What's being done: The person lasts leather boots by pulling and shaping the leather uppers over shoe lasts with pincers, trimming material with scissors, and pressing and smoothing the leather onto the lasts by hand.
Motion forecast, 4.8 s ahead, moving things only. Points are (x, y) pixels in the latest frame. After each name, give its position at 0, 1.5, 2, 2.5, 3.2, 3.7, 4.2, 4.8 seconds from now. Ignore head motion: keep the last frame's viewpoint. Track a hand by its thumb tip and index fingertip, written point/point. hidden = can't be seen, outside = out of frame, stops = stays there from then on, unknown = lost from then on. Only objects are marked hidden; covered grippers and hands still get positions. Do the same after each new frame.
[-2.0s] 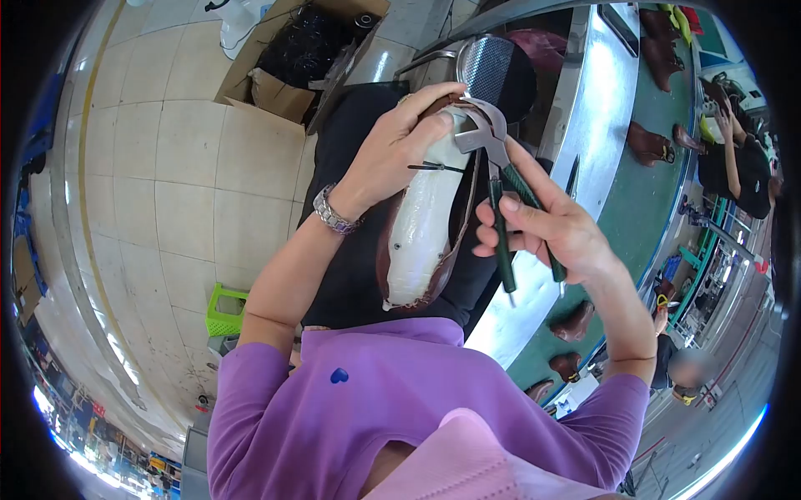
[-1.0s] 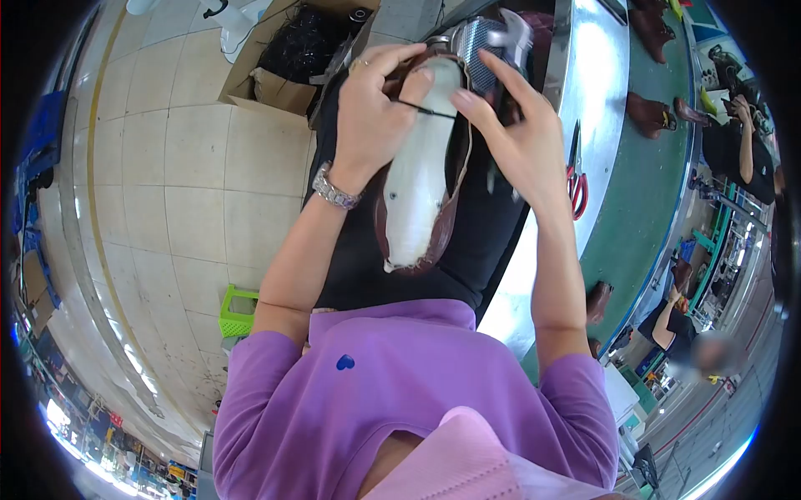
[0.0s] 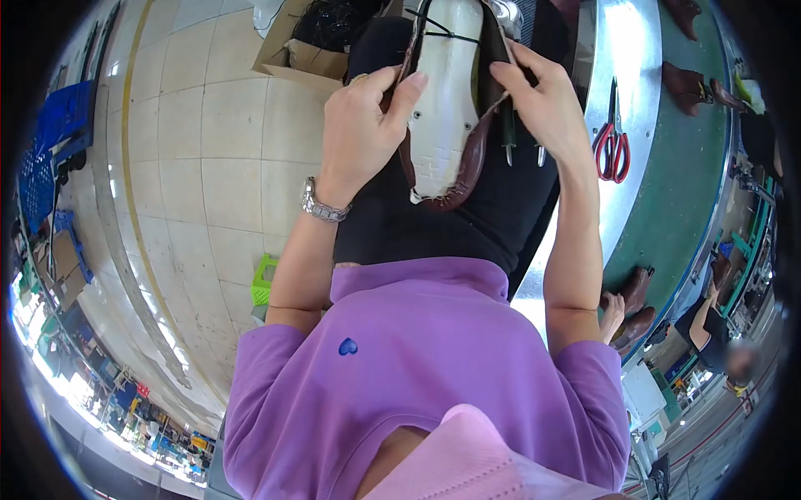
brown leather boot on a white last: (446, 100) (489, 167) (494, 165) (489, 163) (487, 175) (485, 171) (480, 156) (485, 93)
green-handled lasting pincers: (513, 81) (605, 229) stops
left hand: (422, 82)/(397, 95) (452, 225)/(462, 110) (504, 224)/(474, 124) (490, 221)/(464, 134) (519, 158)/(492, 115) (512, 141)/(495, 117) (471, 102)/(485, 103) (478, 174)/(450, 71)
right hand: (498, 67)/(491, 40) (489, 126)/(486, 102) (489, 116)/(490, 84) (497, 100)/(512, 65) (496, 203)/(501, 156) (484, 209)/(496, 161) (490, 180)/(515, 125) (518, 12)/(498, 19)

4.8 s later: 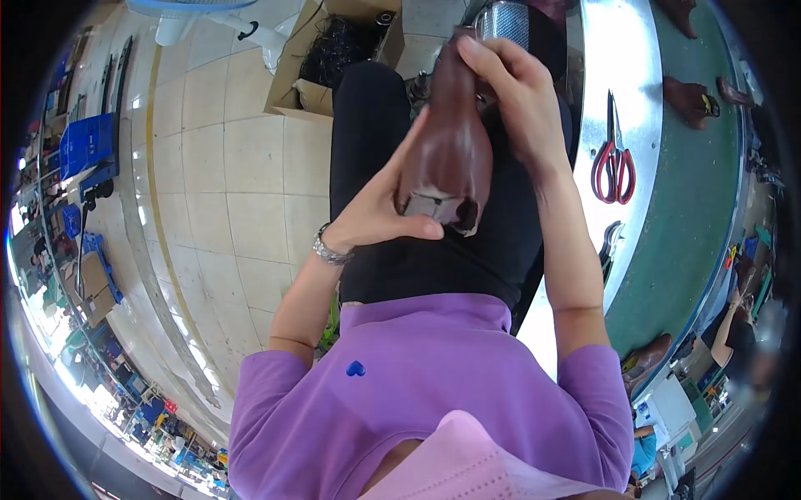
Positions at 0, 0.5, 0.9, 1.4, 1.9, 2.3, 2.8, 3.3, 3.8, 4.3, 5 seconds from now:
brown leather boot on a white last: (448, 144) (415, 143) (417, 125) (415, 129) (410, 134) (414, 131) (415, 130) (415, 137) (416, 131) (417, 140) (416, 142)
green-handled lasting pincers: (608, 247) (608, 247) (608, 247) (608, 247) (603, 255) (597, 150) (447, 68) (452, 79) outside (405, 33) (426, 33)
left hand: (446, 228)/(420, 121) (404, 82)/(410, 79) (400, 34)/(408, 16) (398, 50)/(403, 26) (408, 62)/(416, 30) (405, 60)/(412, 32) (404, 61)/(413, 34) (406, 42)/(415, 32) (406, 47)/(415, 30) (405, 54)/(412, 32) (425, 145)/(404, 95)
right hand: (466, 51)/(455, 60) (440, 46)/(441, 30) (440, 35)/(433, 25) (451, 50)/(440, 32) (592, 258)/(618, 251) (603, 184)/(608, 129) (477, 115)/(470, 71) (482, 126)/(472, 73) (493, 40)/outside (482, 96)/(440, 27) (482, 91)/(419, 20)

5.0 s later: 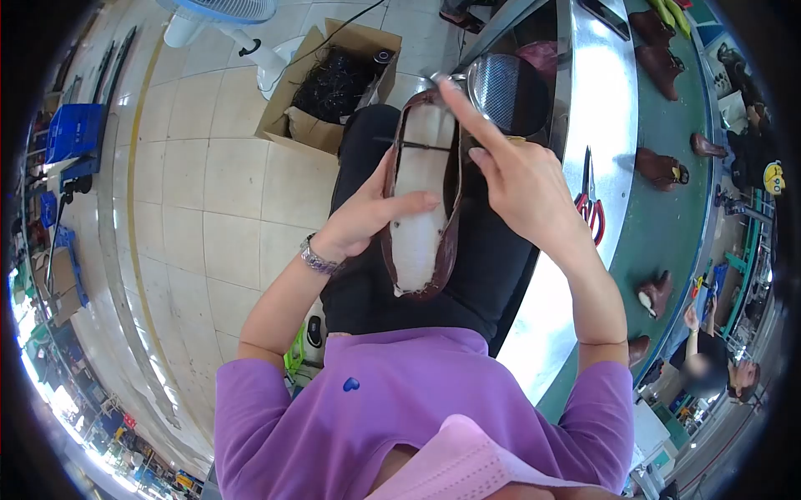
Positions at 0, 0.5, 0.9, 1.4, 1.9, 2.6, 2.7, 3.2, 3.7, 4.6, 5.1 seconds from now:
brown leather boot on a white last: (422, 194) (483, 201) (465, 247) (464, 259) (460, 273) (457, 266) (458, 260) (457, 272) (452, 267) (454, 260) (443, 264)
green-handled lasting pincers: (469, 119) (562, 211) (506, 267) (507, 310) (495, 322) (506, 315) (500, 306) (493, 319) (482, 308) (494, 310) (480, 313)
left hand: (434, 200)/(411, 147) (459, 273)/(453, 181) (453, 266)/(460, 179) (485, 232)/(472, 221) (475, 246)/(466, 236) (472, 233)/(461, 232) (469, 224)/(460, 231) (470, 244)/(461, 239) (468, 239)/(459, 237) (470, 227)/(459, 228) (457, 227)/(448, 230)
right hand: (487, 157)/(449, 90) (480, 244)/(527, 183) (446, 298)/(484, 251) (490, 334)/(492, 291) (475, 314)/(477, 308) (477, 309)/(496, 291) (477, 305)/(489, 289) (469, 304)/(473, 305) (461, 305)/(472, 298) (471, 287)/(473, 299) (457, 292)/(472, 297)

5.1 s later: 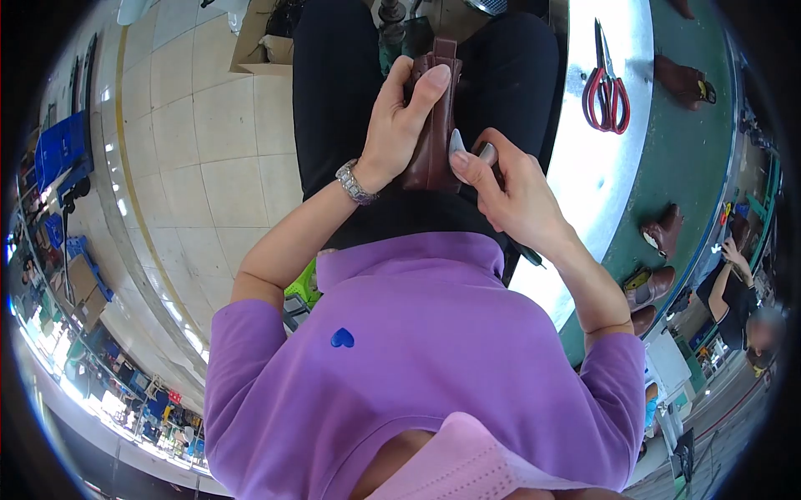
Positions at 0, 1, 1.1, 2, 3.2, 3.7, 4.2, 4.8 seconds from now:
brown leather boot on a white last: (433, 125) (442, 107) (440, 106) (439, 100) (303, 2) (391, 40) (370, 52) (389, 52)
green-handled lasting pincers: (491, 187) (595, 177) stops
left hand: (440, 71)/(434, 87) (431, 54)/(441, 64) (436, 65)/(440, 67) (448, 180)/(417, 53) (266, 41)/(275, 4) outside outside outside
right hand: (456, 159)/(478, 170) (546, 155)/(559, 124) (489, 154)/(493, 110) (456, 159)/(463, 102) (657, 438)/(654, 370) unknown

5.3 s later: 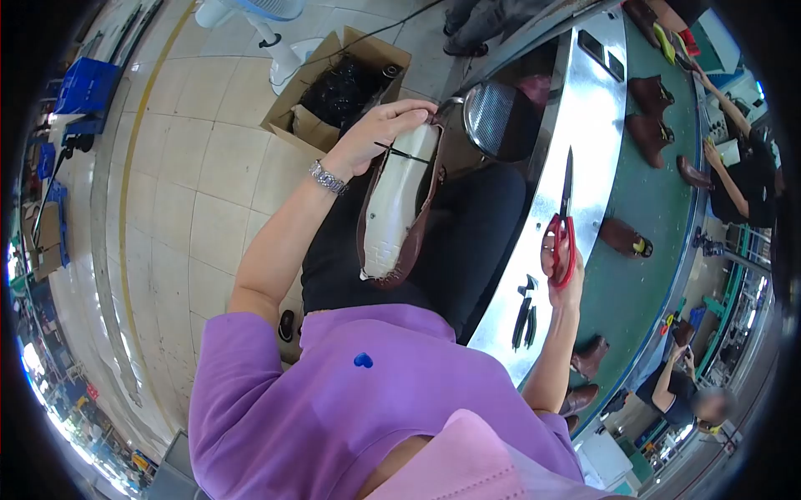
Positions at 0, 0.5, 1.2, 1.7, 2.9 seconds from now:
brown leather boot on a white last: (398, 204) (415, 199) (422, 182) stops
red-handled scissors: (563, 222) (434, 242) (515, 220) (561, 213) (581, 177)
left hand: (426, 113)/(437, 111) (382, 136)/(401, 129) (433, 226)/(456, 215) (510, 331)/(513, 321) (587, 307)/(553, 312)
right hand: (566, 236)/(550, 227) (473, 254)/(428, 295) (505, 243)/(511, 250) (558, 236)/(571, 229) (473, 231)/(485, 214)

